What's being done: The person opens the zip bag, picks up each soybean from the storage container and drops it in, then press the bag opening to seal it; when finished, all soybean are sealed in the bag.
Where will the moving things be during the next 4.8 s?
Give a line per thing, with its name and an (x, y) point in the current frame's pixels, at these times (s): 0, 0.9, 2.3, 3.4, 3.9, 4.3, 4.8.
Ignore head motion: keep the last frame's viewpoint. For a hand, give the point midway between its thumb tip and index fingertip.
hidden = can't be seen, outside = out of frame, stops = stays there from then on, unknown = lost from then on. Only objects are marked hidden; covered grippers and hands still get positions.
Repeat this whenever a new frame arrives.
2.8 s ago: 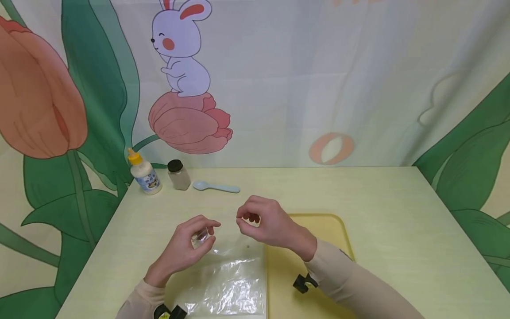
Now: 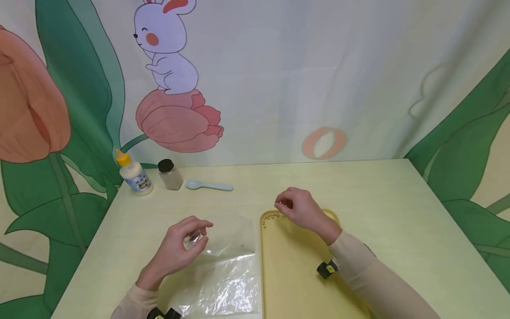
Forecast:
soybean: hidden hidden (283, 216) (268, 208) (252, 208) (241, 214) (232, 220)
right hand: (275, 202) (279, 207) (281, 211) (267, 204) (253, 206) (243, 212) (235, 217)

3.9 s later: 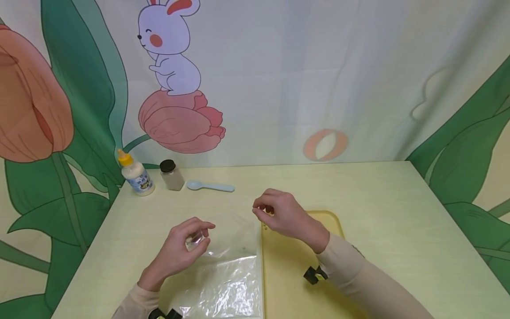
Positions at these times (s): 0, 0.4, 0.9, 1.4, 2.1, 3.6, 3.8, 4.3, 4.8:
soybean: (253, 209) (243, 215) (234, 221) hidden hidden hidden hidden hidden hidden
right hand: (255, 207) (244, 212) (237, 218) (242, 214) (258, 205) (275, 209) (276, 209) stops

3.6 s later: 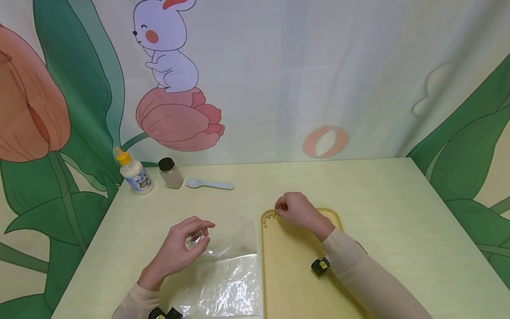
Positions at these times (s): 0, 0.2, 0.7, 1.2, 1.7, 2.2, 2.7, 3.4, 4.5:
soybean: hidden hidden hidden (279, 216) (279, 215) (278, 214) (275, 210) (258, 207) hidden
right hand: (275, 207) (276, 207) (277, 209) (277, 211) (278, 211) (276, 210) (273, 206) (259, 205) (239, 215)

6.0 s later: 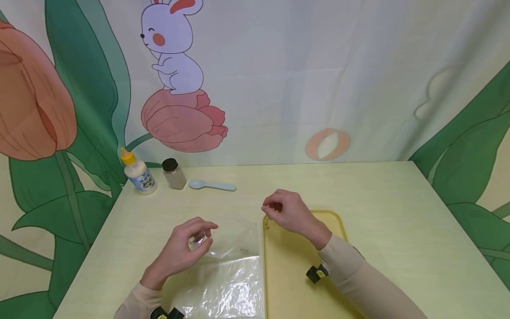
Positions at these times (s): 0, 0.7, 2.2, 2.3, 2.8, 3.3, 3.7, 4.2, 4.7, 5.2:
soybean: hidden hidden hidden hidden hidden (278, 217) (278, 217) (278, 216) (276, 213) (269, 209)
right hand: (263, 205) (269, 205) (277, 210) (277, 210) (277, 212) (277, 213) (277, 212) (276, 212) (274, 209) (268, 206)

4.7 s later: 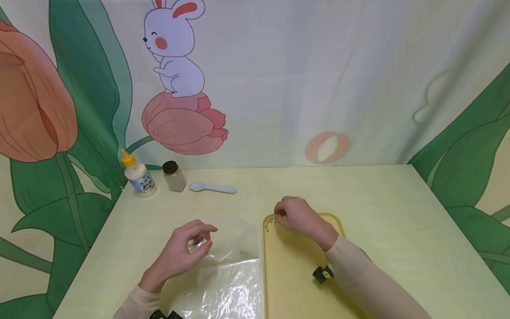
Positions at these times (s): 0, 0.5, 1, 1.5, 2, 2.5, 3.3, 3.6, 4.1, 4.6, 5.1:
soybean: (276, 215) (269, 211) (261, 212) (252, 217) (246, 219) (243, 220) (241, 219) (241, 217) (241, 217) (237, 220) hidden
right hand: (274, 211) (268, 208) (261, 210) (254, 214) (249, 217) (244, 218) (244, 217) (243, 216) (243, 215) (240, 217) (246, 213)

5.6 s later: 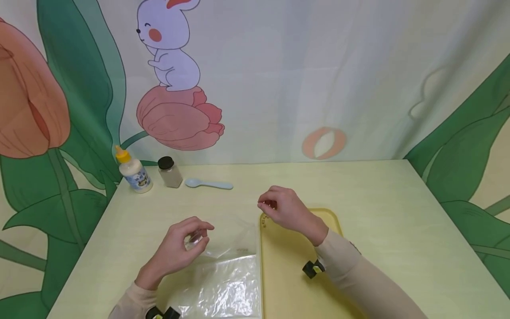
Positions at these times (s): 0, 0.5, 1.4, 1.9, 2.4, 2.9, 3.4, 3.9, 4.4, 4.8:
soybean: hidden hidden hidden (272, 216) (272, 216) (273, 216) (273, 211) (270, 208) (267, 206) (262, 207)
right hand: (259, 202) (266, 205) (272, 211) (271, 212) (272, 212) (272, 212) (272, 208) (270, 205) (267, 204) (263, 204)

